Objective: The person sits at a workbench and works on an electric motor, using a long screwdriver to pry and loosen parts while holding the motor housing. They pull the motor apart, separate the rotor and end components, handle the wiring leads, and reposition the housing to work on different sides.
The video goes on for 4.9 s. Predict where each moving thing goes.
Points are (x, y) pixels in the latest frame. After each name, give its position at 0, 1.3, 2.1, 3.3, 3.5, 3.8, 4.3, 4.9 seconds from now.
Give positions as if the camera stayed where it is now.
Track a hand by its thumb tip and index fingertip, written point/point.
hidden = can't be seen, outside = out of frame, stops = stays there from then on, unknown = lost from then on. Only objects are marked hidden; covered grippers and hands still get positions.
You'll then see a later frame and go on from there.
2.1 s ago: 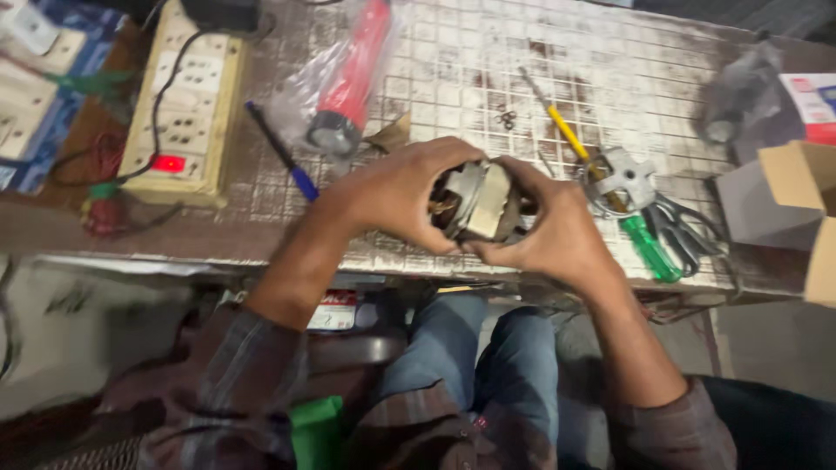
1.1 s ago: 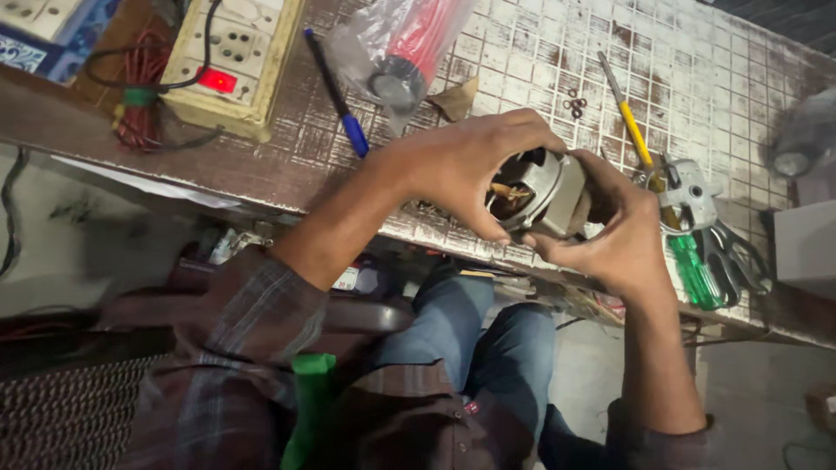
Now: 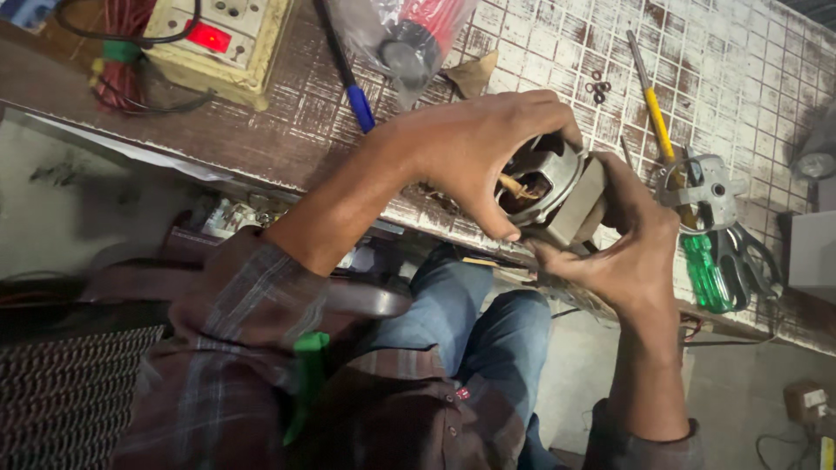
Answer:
motor stator with coloured wire leads: (577, 202) (604, 218) (631, 257) stops
round grey metal motor end cover: (541, 180) (568, 62) (728, 204) (592, 202) (630, 214) (608, 200) (637, 235) (637, 235)
motor rotor with long steel shaft: hidden (530, 44) (596, 166) (765, 320) (717, 285) (700, 268) (689, 264) (689, 273)
short tan wire sleeve: (513, 187) (465, 60) hidden hidden (427, 185) stops
left hand: (507, 225)/(569, 134) (518, 99)/(513, 3) (561, 242)/(611, 92) (499, 204)/(534, 89) (522, 201)/(545, 59) (552, 111)/(537, 70) (635, 130)/(648, 127) (626, 129)/(636, 117)
right hand: (537, 243)/(592, 162) (577, 259)/(641, 179) (603, 230)/(688, 139) (757, 345)/(787, 304) (715, 300)/(748, 271) (689, 283)/(727, 258) (674, 277)/(716, 255) (684, 292)/(717, 260)

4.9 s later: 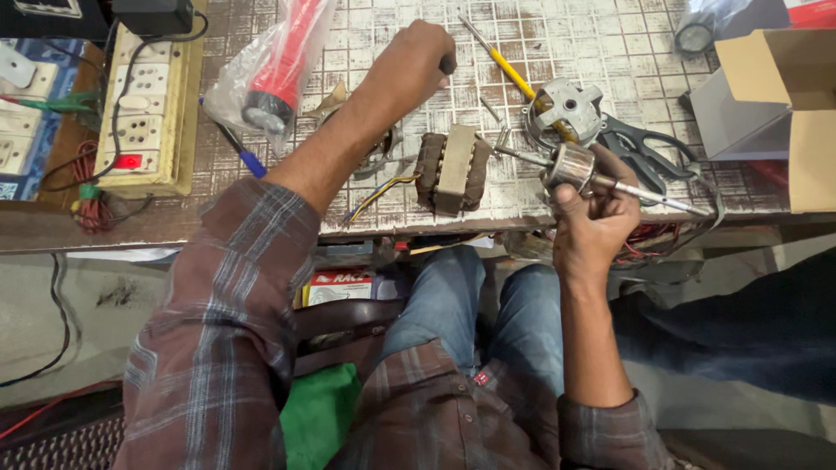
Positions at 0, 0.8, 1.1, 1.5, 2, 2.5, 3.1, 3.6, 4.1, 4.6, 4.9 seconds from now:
round grey metal motor end cover: (376, 148) (376, 148) (376, 148) (376, 148) (376, 148) (376, 148) (376, 148) (376, 148) (376, 148) (376, 148) (343, 138)
motor rotor with long steel shaft: (572, 170) (592, 175) (590, 181) (589, 180) (595, 184) (591, 186) (596, 188) (585, 183) (564, 192) (730, 187) (622, 248)
left hand: (462, 75)/(460, 62) (513, 146)/(530, 117) (511, 163)/(525, 134) (538, 173)/(545, 147) (550, 184)/(561, 152) (559, 188)/(569, 149) (565, 194)/(583, 159) (560, 185)/(572, 141) (457, 151)/(442, 99) (348, 175)/(287, 81) (370, 191)/(325, 98)
right hand: (564, 187)/(601, 148) (597, 199)/(614, 153) (591, 201)/(610, 156) (590, 206)/(609, 158) (599, 211)/(609, 160) (596, 214)/(605, 164) (596, 212)/(602, 163) (576, 200)/(601, 158) (557, 215)/(583, 168) (736, 220)/(748, 168) (614, 266)/(657, 217)

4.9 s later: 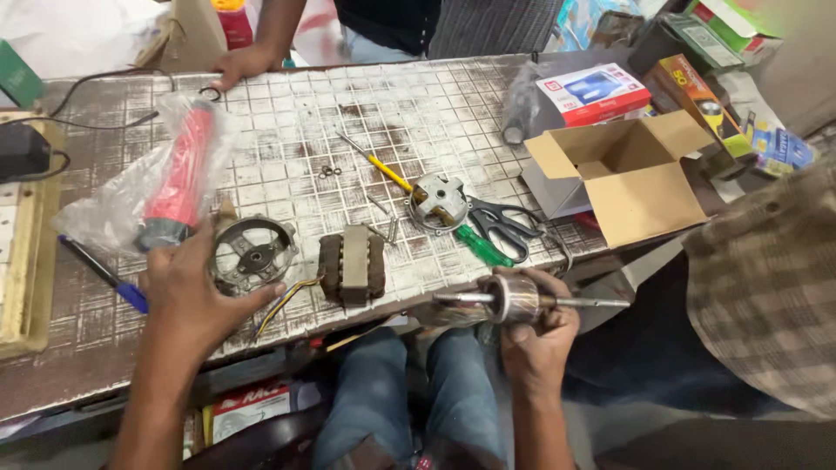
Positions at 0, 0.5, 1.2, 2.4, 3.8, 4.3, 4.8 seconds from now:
motor stator with coloured wire leads: (353, 265) (353, 265) (353, 265) (353, 265) (353, 265) (353, 265) (329, 242)
round grey metal motor end cover: (251, 256) (289, 285) (385, 374) (391, 389) (379, 390) (231, 408) (159, 324)
motor rotor with long steel shaft: (515, 300) (475, 320) (465, 355) (447, 374) (414, 381) (249, 395) (177, 311)
left hand: (280, 297)/(220, 215) (324, 324)/(224, 239) (407, 429)/(356, 317) (415, 450)/(379, 343) outside/(361, 338) outside/(229, 351) (178, 370)/(120, 295)
right hand: (513, 317)/(532, 270) (471, 364)/(496, 288) (458, 392)/(479, 320) (431, 415)/(464, 346) (409, 415)/(423, 349) (335, 359)/(322, 327) (304, 288)/(281, 288)

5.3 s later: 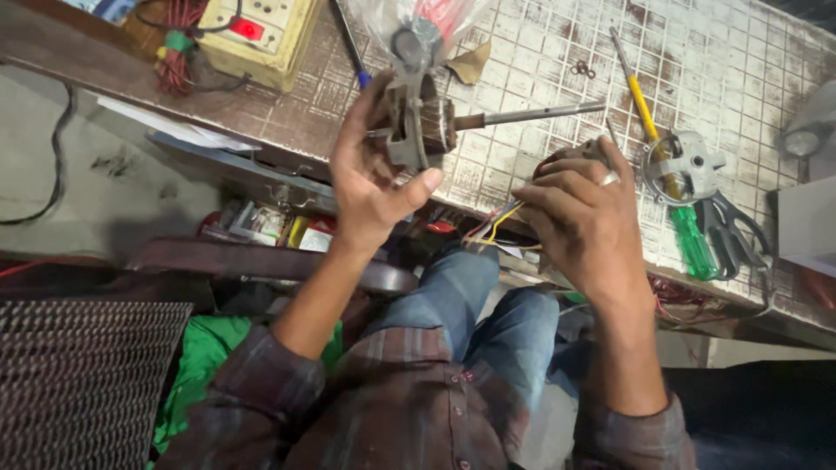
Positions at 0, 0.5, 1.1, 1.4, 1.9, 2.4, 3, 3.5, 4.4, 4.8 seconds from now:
motor stator with coloured wire leads: (570, 162) (596, 197) (584, 198) (593, 197) (590, 198) (594, 189) (595, 190) (600, 192) (596, 187) (597, 183)
round grey metal motor end cover: (408, 125) (406, 183) (488, 214) (508, 206) (501, 209) (492, 187) (476, 166) (475, 158) (482, 175) (505, 175)
motor rotor with long steel shaft: (438, 124) (434, 184) (506, 213) (521, 208) (517, 211) (511, 196) (495, 177) (491, 171) (505, 182) (512, 181)
left hand: (433, 173)/(384, 77) (433, 236)/(380, 144) (496, 267)/(470, 181) (516, 259)/(493, 170) (510, 261)/(489, 176) (504, 235)/(477, 142) (493, 165)/(476, 124) (486, 145)/(473, 127) (482, 170)/(469, 126) (496, 165)/(487, 131)
right hand: (521, 211)/(516, 193) (569, 218)/(602, 221) (560, 240)/(586, 205) (558, 257)/(561, 244) (547, 264)/(535, 251) (553, 231)/(572, 210) (543, 217)/(552, 206) (545, 214)/(553, 199) (520, 216)/(526, 205) (527, 211)/(539, 195)

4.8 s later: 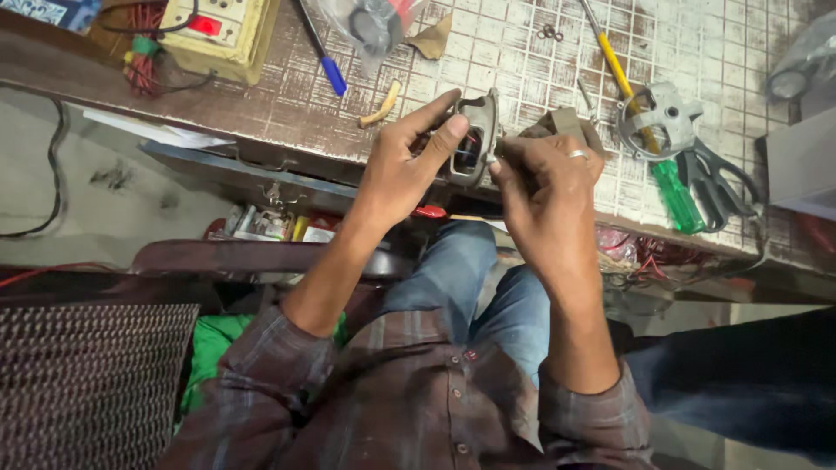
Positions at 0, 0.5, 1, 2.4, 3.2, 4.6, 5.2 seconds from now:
motor stator with coloured wire leads: (562, 133) (572, 130) (574, 134) (579, 133) (579, 133) (588, 126) (572, 148)
round grey metal motor end cover: (474, 137) (479, 128) (473, 111) (498, 118) (489, 118) (505, 112) (519, 133)
left hand: (461, 125)/(455, 96) (455, 120)/(457, 83) (463, 159)/(445, 86) (465, 137)/(466, 125) (463, 126)/(464, 118) (496, 172)/(508, 104) (521, 169)/(547, 124)
right hand: (495, 168)/(505, 150) (503, 154)/(503, 144) (488, 135)/(499, 130) (492, 147)/(507, 130) (493, 144)/(510, 132) (495, 152)/(506, 131) (541, 217)/(611, 96)

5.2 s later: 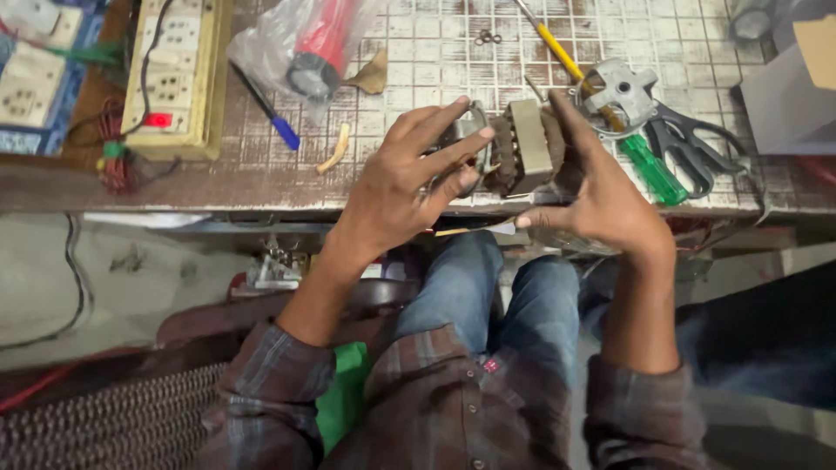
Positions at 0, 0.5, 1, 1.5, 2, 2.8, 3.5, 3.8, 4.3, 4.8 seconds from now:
motor stator with coloured wire leads: (528, 146) (522, 152) (506, 165) (501, 136) (487, 120) (490, 112) (471, 115) (480, 113) (449, 141) (450, 140)
round grey metal motor end cover: (466, 146) (466, 156) (458, 158) (466, 119) (462, 102) (455, 95) (438, 95) (449, 98) (425, 127) (419, 121)
motor rotor with long steel shaft: hidden hidden (467, 165) (473, 129) (466, 115) (463, 110) (448, 107) (443, 114) (436, 124) (430, 134)
left hand: (478, 180)/(491, 131) (463, 167)/(461, 127) (461, 180)/(385, 79) (478, 122)/(465, 87) (458, 92)/(465, 74) (458, 95)/(462, 70) (446, 82)/(466, 77) (454, 93)/(460, 75) (420, 108)/(440, 93) (420, 112)/(437, 97)
right hand: (514, 222)/(553, 86) (511, 207)/(533, 105) (489, 222)/(522, 118) (473, 192)/(531, 92) (463, 179)/(507, 66) (468, 169)/(516, 70) (459, 165)/(492, 67) (456, 176)/(507, 72) (449, 187)/(479, 91) (440, 197)/(482, 87)

